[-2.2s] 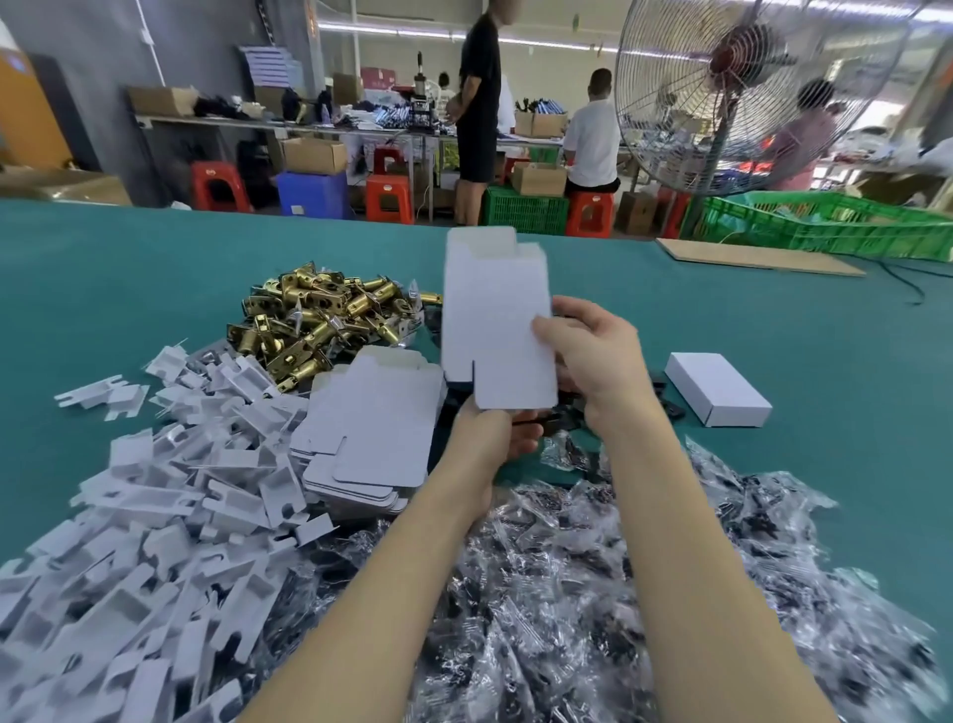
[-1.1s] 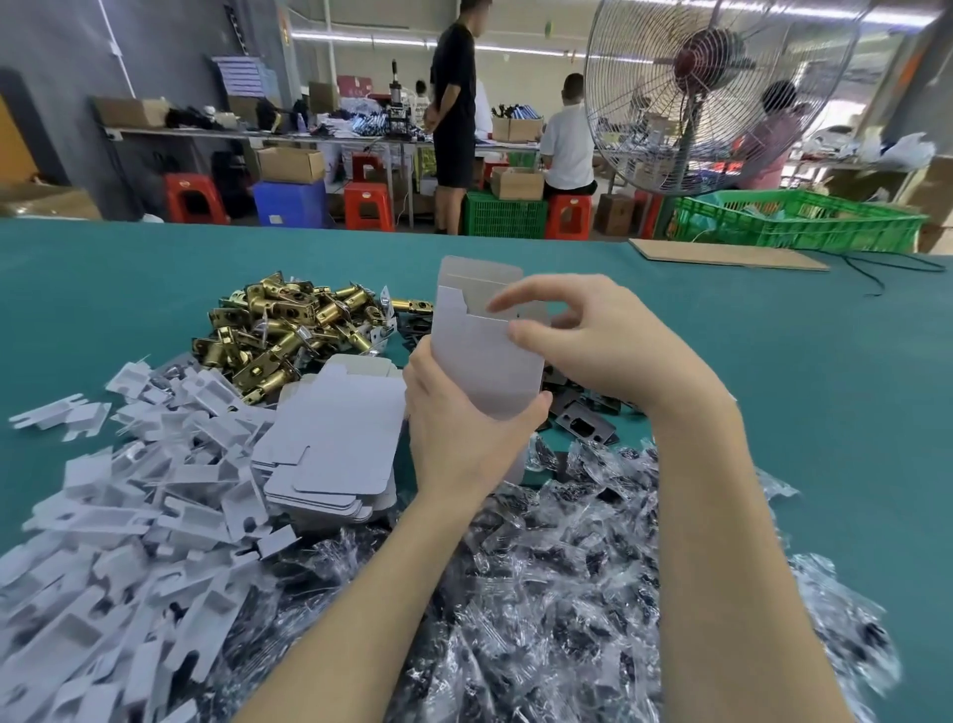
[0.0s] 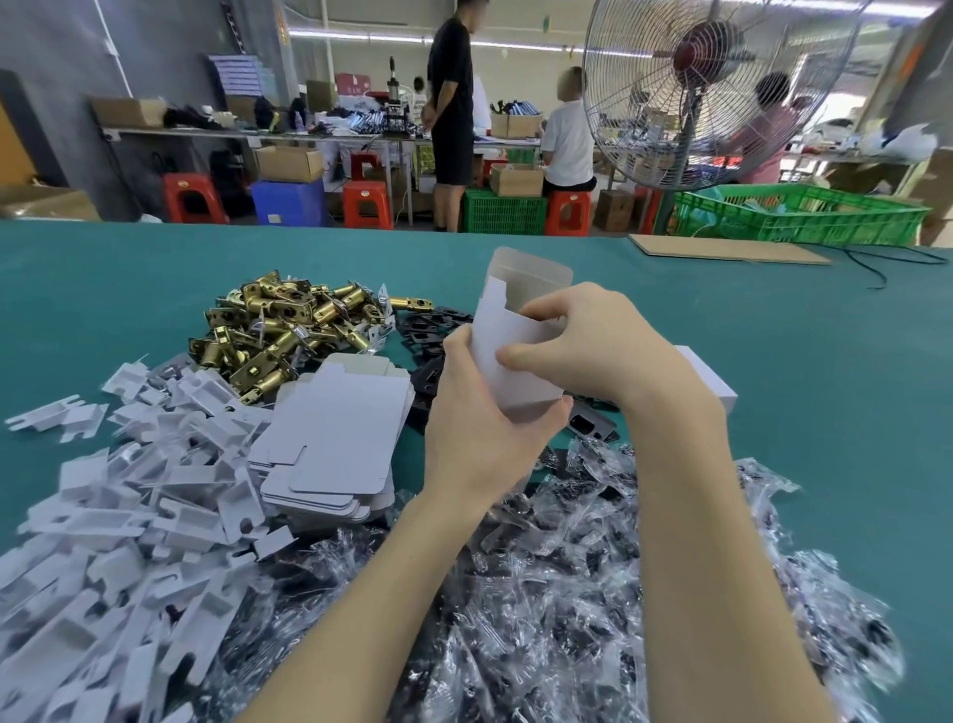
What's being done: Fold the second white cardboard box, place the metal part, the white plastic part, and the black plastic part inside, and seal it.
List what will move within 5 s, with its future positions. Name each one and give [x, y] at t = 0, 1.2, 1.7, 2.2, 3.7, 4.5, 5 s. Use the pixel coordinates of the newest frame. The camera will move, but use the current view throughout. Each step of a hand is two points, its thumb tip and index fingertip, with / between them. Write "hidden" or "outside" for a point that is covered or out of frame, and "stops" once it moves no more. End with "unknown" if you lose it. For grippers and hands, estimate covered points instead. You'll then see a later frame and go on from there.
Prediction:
white cardboard box: [514, 340] [503, 378] [488, 381] [485, 382] [474, 393] [523, 403] [528, 408]
left hand: [574, 398]/[484, 327] [481, 361]/[473, 328] [467, 355]/[444, 300] [447, 311]/[452, 314] [442, 315]/[461, 304] [455, 325]/[466, 308] [456, 324]/[471, 309]
right hand: [507, 349]/[516, 333] [521, 344]/[528, 284] [509, 342]/[513, 308] [504, 350]/[505, 320] [489, 350]/[510, 321] [517, 309]/[513, 303] [520, 312]/[515, 308]

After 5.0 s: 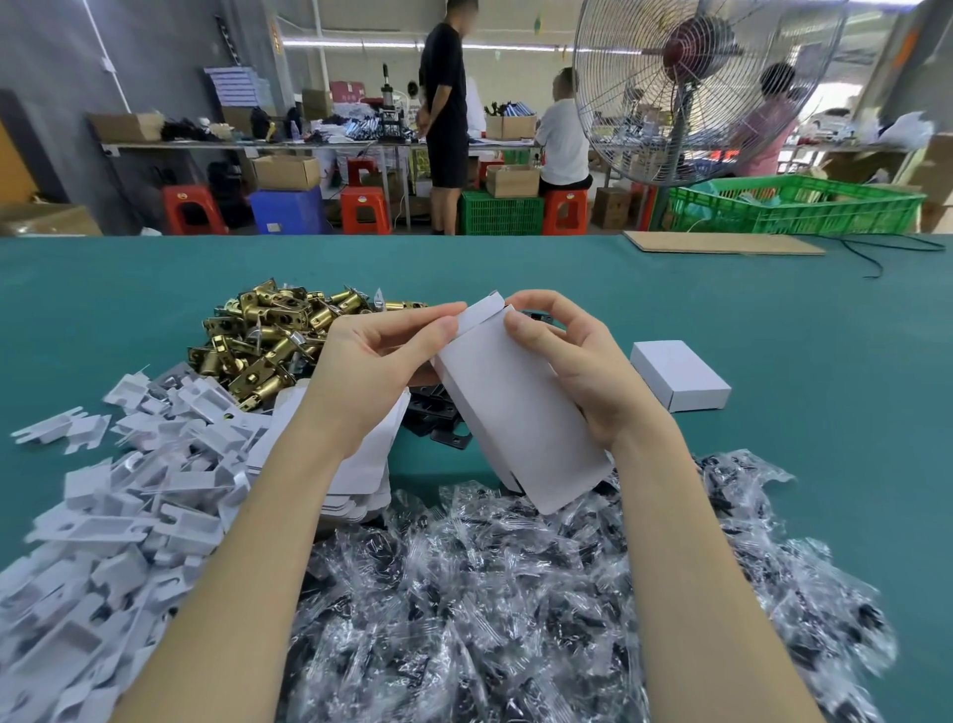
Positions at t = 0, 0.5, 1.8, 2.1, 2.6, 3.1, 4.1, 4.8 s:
white cardboard box: [518, 405] [518, 402] [512, 400] [520, 390] [512, 338] [523, 377] hidden hidden
left hand: [446, 325]/[459, 310] [452, 323]/[462, 315] [446, 314]/[431, 330] [452, 311]/[465, 308] [453, 342]/[477, 351] [485, 353]/[516, 367] unknown
right hand: [506, 312]/[502, 308] [496, 312]/[500, 310] [464, 366]/[468, 358] [474, 342]/[471, 328] [596, 273]/[514, 288] [518, 351]/[525, 345] [310, 349]/[274, 318] [331, 312]/[318, 299]

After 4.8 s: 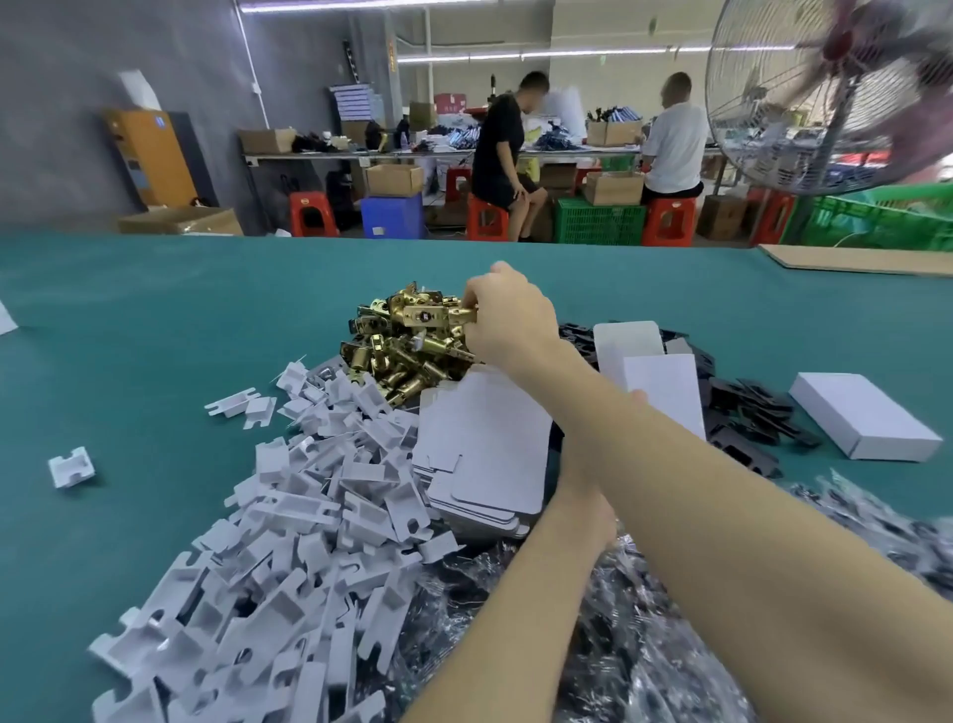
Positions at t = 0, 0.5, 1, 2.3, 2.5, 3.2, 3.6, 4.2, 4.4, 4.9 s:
white cardboard box: hidden [667, 409] [688, 418] [667, 415] [648, 403] [646, 378] [647, 392] [648, 414] [652, 400] [655, 390]
brass metal latch: [435, 316] [732, 235] [726, 291] hidden hidden hidden hidden hidden hidden [673, 392]
white plastic part: hidden hidden hidden hidden hidden hidden hidden [586, 342] [678, 325] [705, 331]
right hand: [480, 318]/[467, 304] [713, 271]/[742, 250] [703, 307]/[713, 297] [682, 337]/[668, 347] [680, 321]/[663, 326] [523, 390]/[516, 398] [384, 424]/[354, 412] [585, 337]/[573, 312] [690, 299]/[696, 295] [722, 314]/[718, 307]

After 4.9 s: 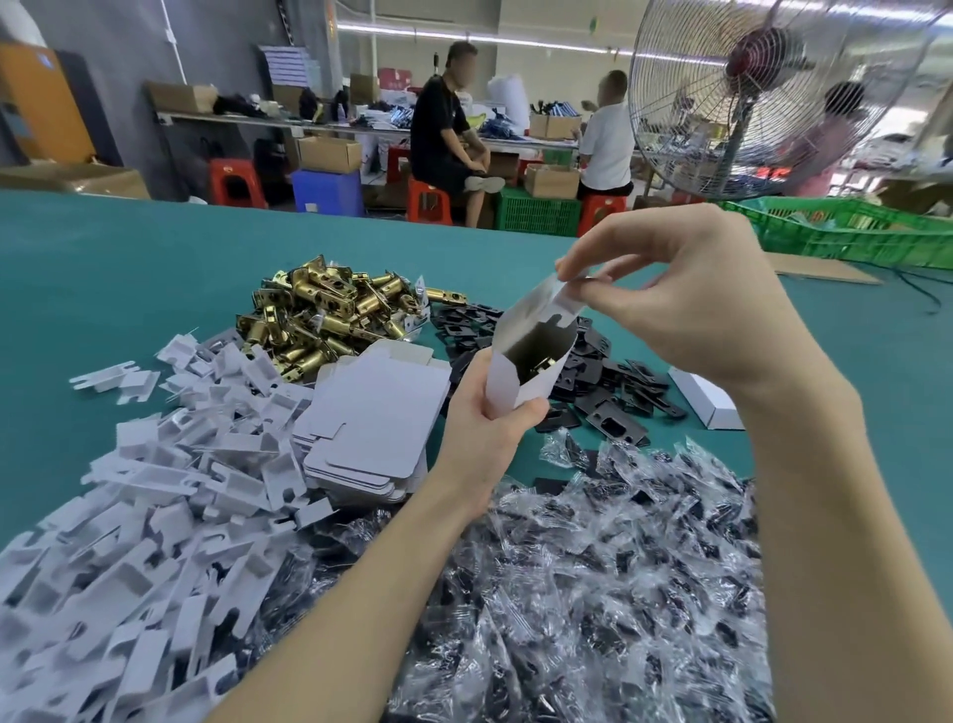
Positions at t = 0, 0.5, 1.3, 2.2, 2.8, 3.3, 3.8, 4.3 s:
white cardboard box: [530, 362] [524, 357] [530, 364] [539, 379] [530, 380] [538, 382] [553, 392] [557, 395]
black plastic plate: hidden hidden hidden [617, 422] [619, 421] [636, 347] [607, 302] [562, 334]
left hand: [550, 401]/[544, 373] [545, 386]/[525, 339] [557, 406]/[548, 391] [567, 426]/[546, 381] [548, 412]/[526, 384] [553, 419]/[530, 383] [564, 437]/[545, 393] [580, 446]/[550, 391]
right hand: [573, 288]/[566, 280] [570, 293]/[558, 291] [555, 326]/[536, 328] [573, 315]/[522, 315] [610, 427]/[625, 406] [636, 354]/[638, 359] [619, 282]/[621, 279] [575, 318]/[569, 314]

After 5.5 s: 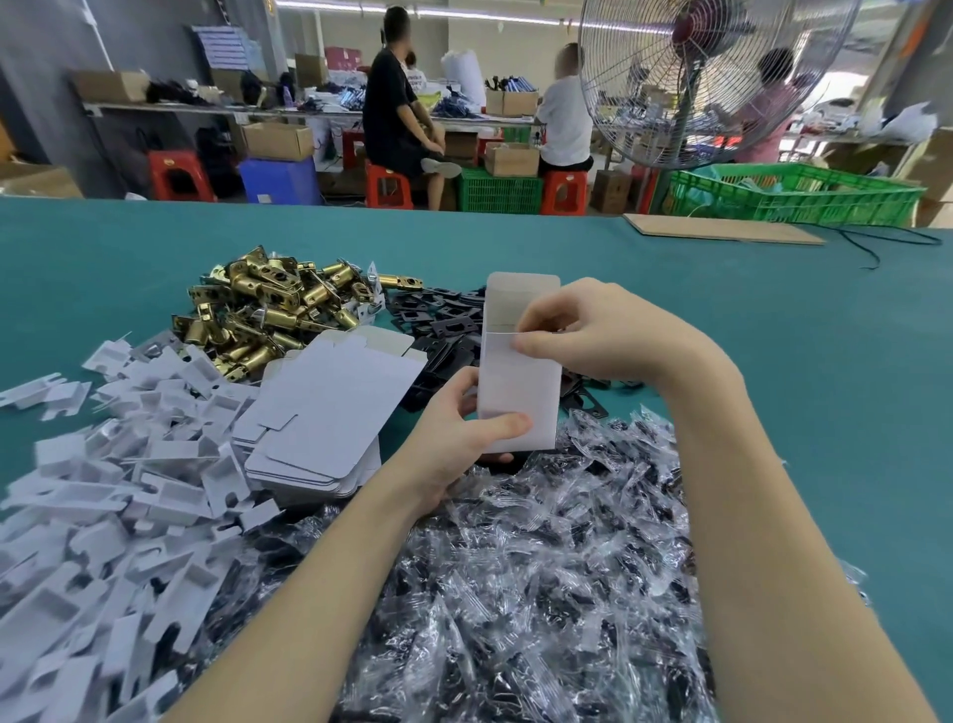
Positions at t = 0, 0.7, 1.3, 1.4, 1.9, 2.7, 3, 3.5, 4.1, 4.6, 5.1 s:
white cardboard box: [518, 379] [516, 381] [512, 378] [509, 372] [499, 364] [491, 365] [492, 365] [489, 360] [496, 375] [508, 383] [502, 387]
left hand: [530, 424]/[511, 384] [526, 424]/[511, 382] [524, 420]/[509, 381] [522, 415]/[505, 378] [519, 423]/[505, 378] [508, 407]/[488, 387] [511, 408]/[496, 377] [512, 405]/[486, 359] [510, 383]/[506, 359] [487, 324]/[523, 360] [478, 335]/[520, 366]
right hand: [511, 337]/[511, 353] [512, 305]/[498, 317] [503, 294]/[514, 330] [535, 271]/[537, 296] [568, 419]/[569, 401] [498, 324]/[501, 323] [538, 319]/[488, 329] [545, 269]/[526, 269] [520, 319]/[509, 329] [538, 343]/[508, 312] [516, 301]/[479, 313]

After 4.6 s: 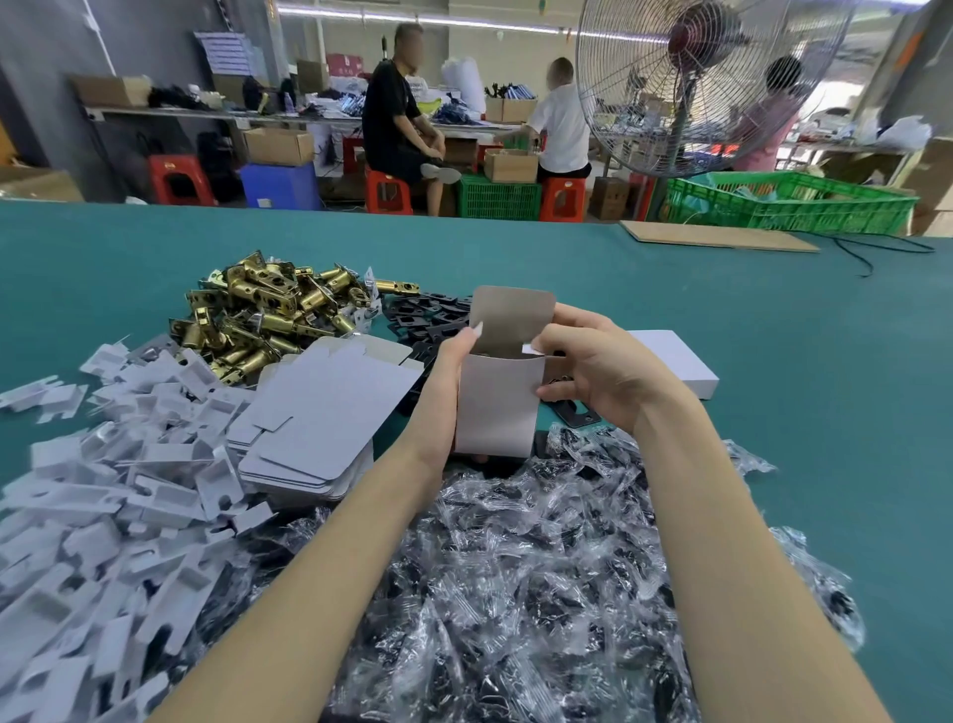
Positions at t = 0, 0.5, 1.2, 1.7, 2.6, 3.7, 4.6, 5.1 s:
white cardboard box: [500, 388] [494, 392] [498, 398] [499, 396] [494, 394] [494, 391] [494, 373] [487, 350]
left hand: [480, 329]/[516, 365] [470, 340]/[513, 372] [481, 348]/[506, 377] [484, 355]/[504, 375] [477, 350]/[501, 370] [474, 357]/[489, 367] [472, 355]/[475, 364] [473, 350]/[479, 361]
right hand: [531, 348]/[501, 318] [508, 307]/[472, 319] [501, 338]/[488, 331] [500, 328]/[479, 316] [500, 344]/[471, 320] [497, 335]/[478, 318] [514, 313]/[522, 297] [489, 390]/[510, 323]

